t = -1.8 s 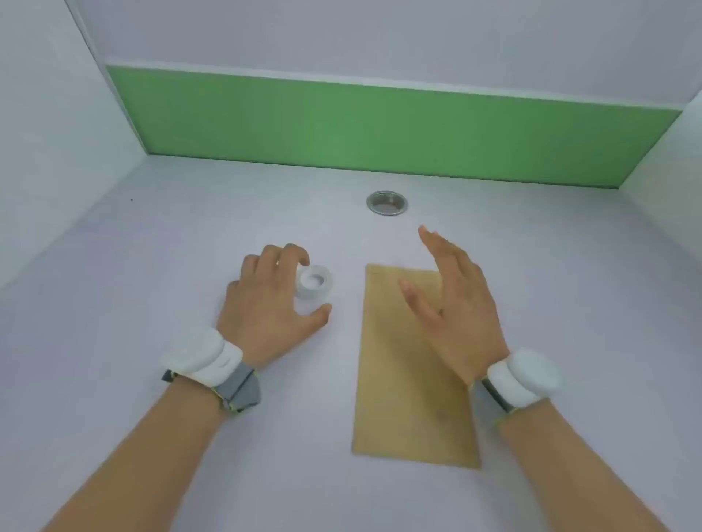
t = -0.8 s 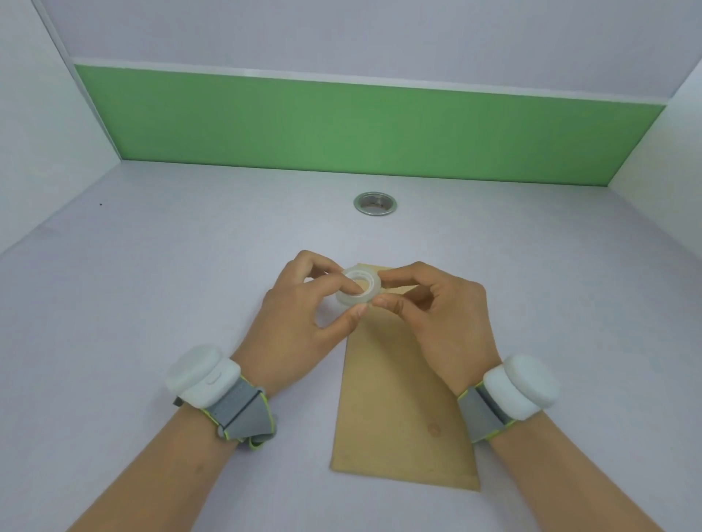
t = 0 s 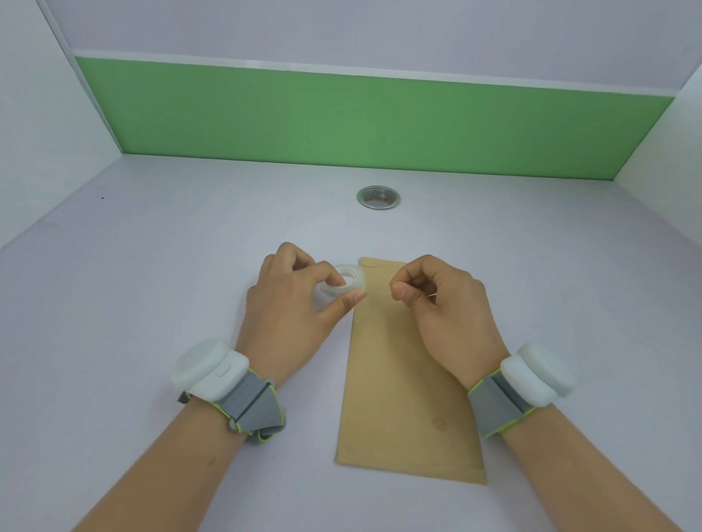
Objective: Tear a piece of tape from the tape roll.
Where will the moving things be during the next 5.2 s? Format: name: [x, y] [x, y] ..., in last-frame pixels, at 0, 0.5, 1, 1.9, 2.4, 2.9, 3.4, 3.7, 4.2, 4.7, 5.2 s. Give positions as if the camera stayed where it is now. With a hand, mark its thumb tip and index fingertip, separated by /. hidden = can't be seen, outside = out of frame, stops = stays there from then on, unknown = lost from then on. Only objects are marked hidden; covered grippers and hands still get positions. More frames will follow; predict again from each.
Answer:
clear tape roll: [343, 281] [331, 293] [334, 303] [341, 301] [360, 294] [352, 307] [347, 307] [346, 301] [323, 290] [305, 272] [300, 275]
left hand: [368, 290]/[343, 287] [374, 297]/[347, 275] [363, 302]/[362, 306] [373, 310]/[341, 297] [373, 303]/[357, 308] [366, 313]/[347, 323] [365, 313]/[343, 327] [362, 302]/[338, 312] [324, 273]/[303, 293] [324, 267]/[302, 279] [381, 293]/[350, 260]
right hand: [396, 285]/[392, 287] [405, 284]/[398, 283] [412, 281]/[397, 274] [369, 313]/[366, 285] [372, 305]/[375, 313] [369, 309]/[370, 317] [369, 308]/[363, 312] [371, 304]/[372, 311] [387, 302]/[384, 308] [400, 288]/[378, 273] [398, 293]/[416, 218]

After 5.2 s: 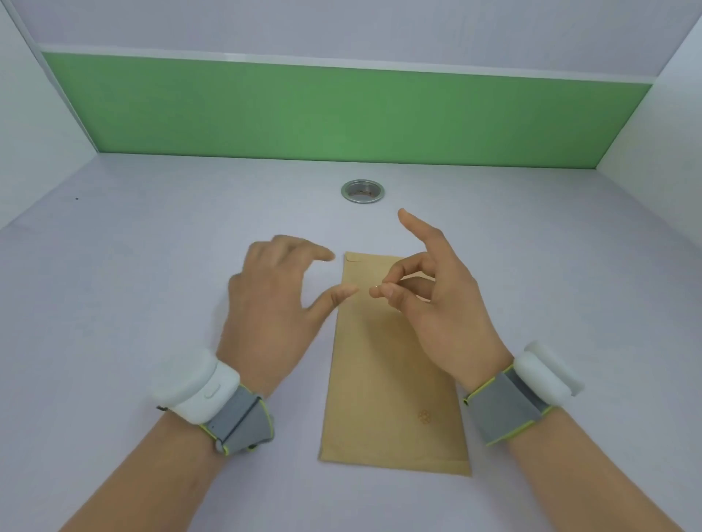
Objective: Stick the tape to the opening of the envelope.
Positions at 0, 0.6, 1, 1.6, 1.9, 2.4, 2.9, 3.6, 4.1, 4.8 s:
brown paper envelope: [393, 359] [393, 359] [393, 359] [404, 419] stops
strip of clear tape: hidden hidden [393, 260] [393, 268] [393, 273] [393, 280] [388, 283] [398, 266] [392, 271] [390, 295]
left hand: [363, 286]/[332, 254] [355, 278]/[352, 286] [393, 334]/[372, 278] [384, 371]/[372, 343] [338, 278]/[355, 253] [355, 285]/[363, 294] [368, 274]/[378, 282] [363, 255]/[372, 268] [369, 264]/[374, 275] [367, 280]/[364, 290]
right hand: [381, 286]/[397, 210] [378, 282]/[378, 264] [420, 258]/[415, 256] [409, 265]/[405, 268] [397, 277]/[394, 280] [407, 271]/[404, 273] [402, 276]/[398, 278] [433, 261]/[429, 259] [413, 266]/[411, 260] [409, 284]/[409, 285]

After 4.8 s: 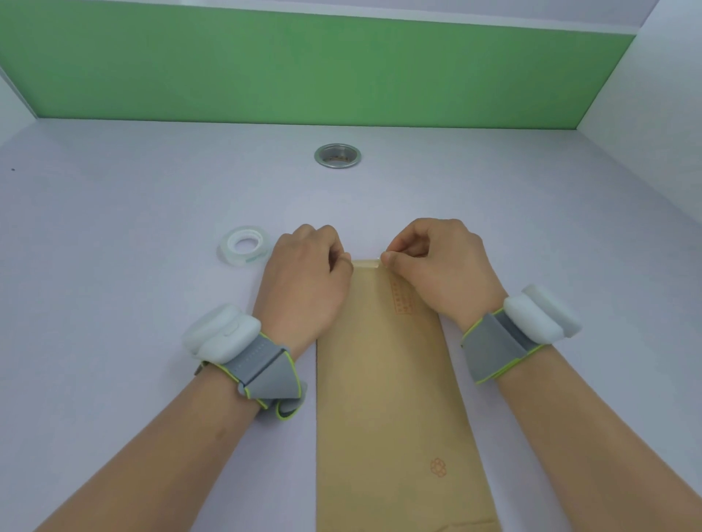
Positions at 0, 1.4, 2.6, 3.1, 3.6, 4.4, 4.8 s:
brown paper envelope: [389, 387] [389, 387] [389, 387] [389, 387] [389, 387] [320, 337] [364, 358]
strip of clear tape: [366, 263] [365, 266] [365, 266] [365, 265] [366, 263] [412, 354] [451, 430]
left hand: [342, 247]/[339, 258] [337, 261]/[352, 247] [340, 247]/[352, 244] [336, 249]/[348, 244] [318, 231]/[341, 225] [465, 392]/[437, 351] [427, 300]/[402, 301]
right hand: [386, 250]/[387, 251] [387, 253]/[381, 242] [387, 255]/[379, 243] [401, 260]/[377, 241] [425, 250]/[391, 236] [438, 246]/[393, 236] [402, 246]/[378, 243]

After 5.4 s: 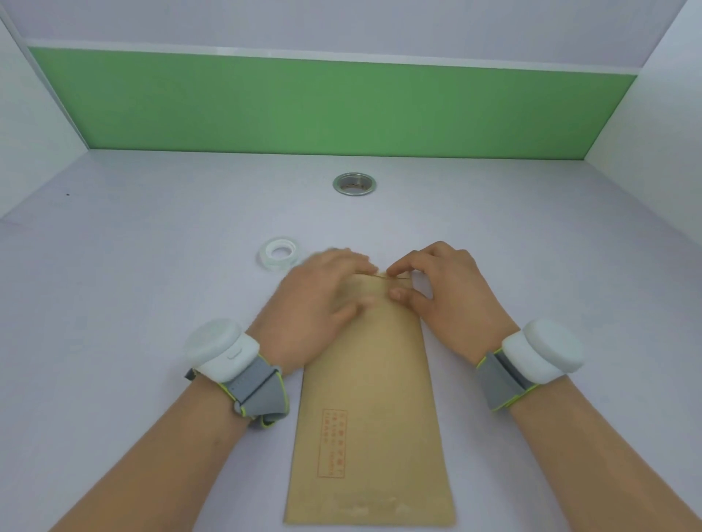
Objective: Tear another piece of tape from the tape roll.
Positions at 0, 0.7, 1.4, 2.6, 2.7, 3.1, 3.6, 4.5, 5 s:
clear tape roll: [279, 253] [353, 251] [361, 275] [366, 269] [366, 269] [363, 265] [355, 262] [357, 261] [363, 267]
strip of clear tape: [375, 508] [386, 494] stops
left hand: [374, 298]/[379, 269] [356, 266]/[355, 252] [374, 276]/[366, 274] [370, 276]/[362, 255] [369, 275]/[361, 256] [372, 264]/[369, 261] [367, 265]/[359, 250] [362, 258]/[358, 251] [357, 267]/[364, 284]
right hand: [391, 285]/[387, 271] [395, 269]/[390, 230] [377, 273]/[360, 249] [373, 270]/[366, 251] [372, 269]/[367, 254] [361, 273]/[361, 251] [366, 271]/[351, 276] [367, 263]/[355, 276] [370, 261]/[368, 253]

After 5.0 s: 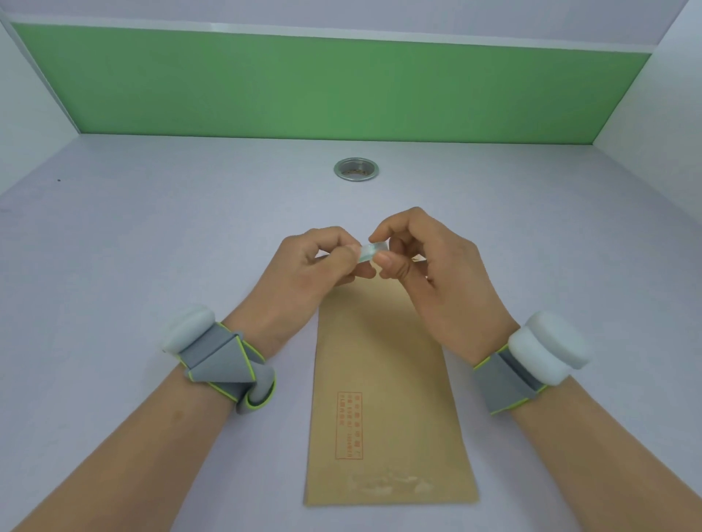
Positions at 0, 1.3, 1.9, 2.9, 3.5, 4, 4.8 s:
left hand: [361, 252]/[368, 270] [370, 262]/[386, 284] [366, 258]/[387, 290] [348, 256]/[350, 290] [381, 252]/[394, 262] [383, 261]/[368, 268] [400, 268]/[379, 269]
right hand: [375, 247]/[373, 238] [373, 252]/[368, 248] [375, 248]/[368, 246] [375, 253]/[366, 251] [385, 236]/[373, 208] [378, 248]/[375, 232] [394, 233]/[391, 237]

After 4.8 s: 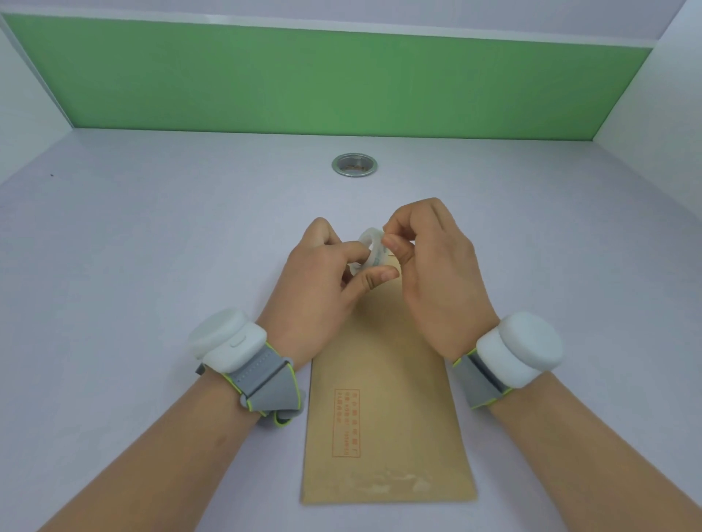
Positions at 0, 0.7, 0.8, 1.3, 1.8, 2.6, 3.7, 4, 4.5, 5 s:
clear tape roll: [370, 249] [361, 247] [351, 244] [337, 244] [302, 239] [325, 236] [335, 253] [348, 247] [355, 257] [345, 260]
left hand: [398, 265]/[376, 266] [375, 258]/[359, 258] [369, 253]/[351, 256] [365, 247]/[337, 260] [334, 232]/[298, 253] [338, 238]/[337, 244] [361, 252]/[344, 266] [367, 251]/[353, 255] [371, 260]/[353, 262] [362, 268]/[346, 269]
right hand: [392, 230]/[389, 233] [393, 238]/[396, 248] [401, 235]/[403, 245] [405, 235]/[403, 243] [444, 222]/[440, 231] [443, 217]/[445, 225] [366, 248]/[355, 237] [372, 250]/[373, 241] [370, 259]/[375, 262] [367, 268]/[364, 269]

